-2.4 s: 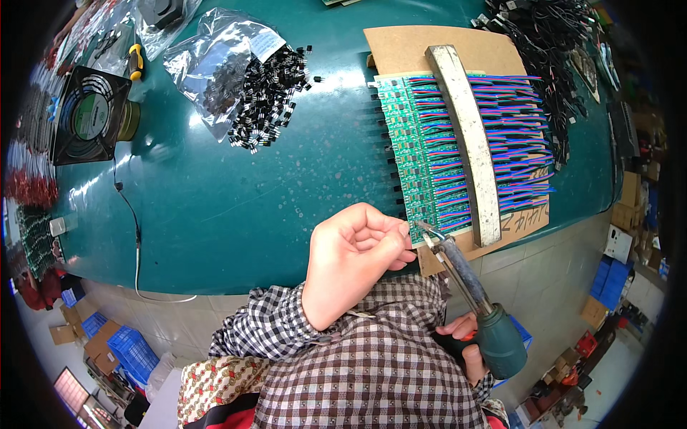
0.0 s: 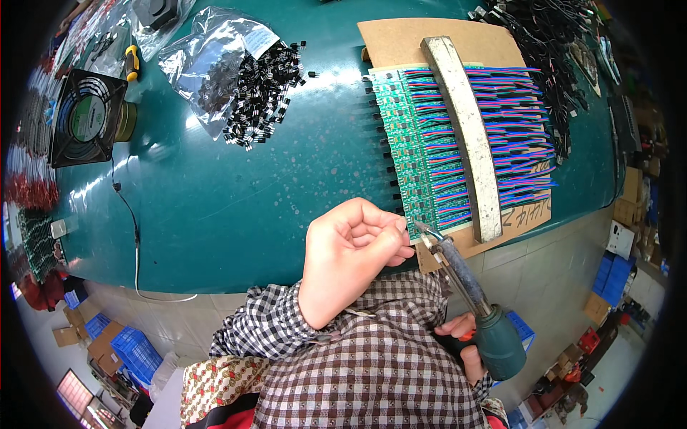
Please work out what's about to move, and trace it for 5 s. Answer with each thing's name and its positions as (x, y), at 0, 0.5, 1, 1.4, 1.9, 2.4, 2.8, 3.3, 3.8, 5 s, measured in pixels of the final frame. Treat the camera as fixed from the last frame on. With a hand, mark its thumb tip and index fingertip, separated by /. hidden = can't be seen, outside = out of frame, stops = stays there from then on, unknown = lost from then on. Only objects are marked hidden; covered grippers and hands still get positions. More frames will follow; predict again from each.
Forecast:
green soldering gun: (489, 322) (489, 320) (493, 323) (515, 303) (529, 269) (534, 275) (518, 254) (503, 275) (513, 313) (488, 321)
small black electronic component: hidden hidden hidden hidden hidden hidden (452, 283) (438, 300) (410, 238) (411, 237)
right hand: (468, 346)/(460, 327) (468, 349)/(455, 335) (473, 351)/(458, 337) (500, 336)/(484, 305) (523, 305)/(501, 268) (524, 314)/(505, 273) (452, 296)/(473, 266) (444, 305)/(462, 286) (481, 338)/(481, 306) (468, 351)/(457, 334)

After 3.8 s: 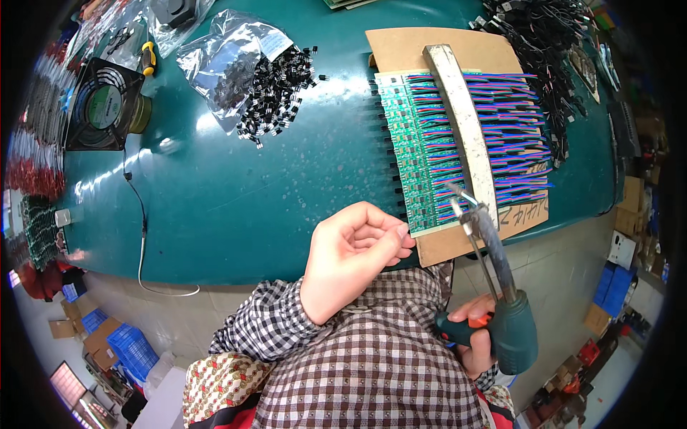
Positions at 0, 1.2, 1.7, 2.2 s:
green soldering gun: (511, 308) (486, 318) (485, 321) (490, 325)
right hand: (479, 332)/(479, 302) (467, 347)/(455, 332) (465, 349)/(454, 335) (468, 353)/(456, 338)

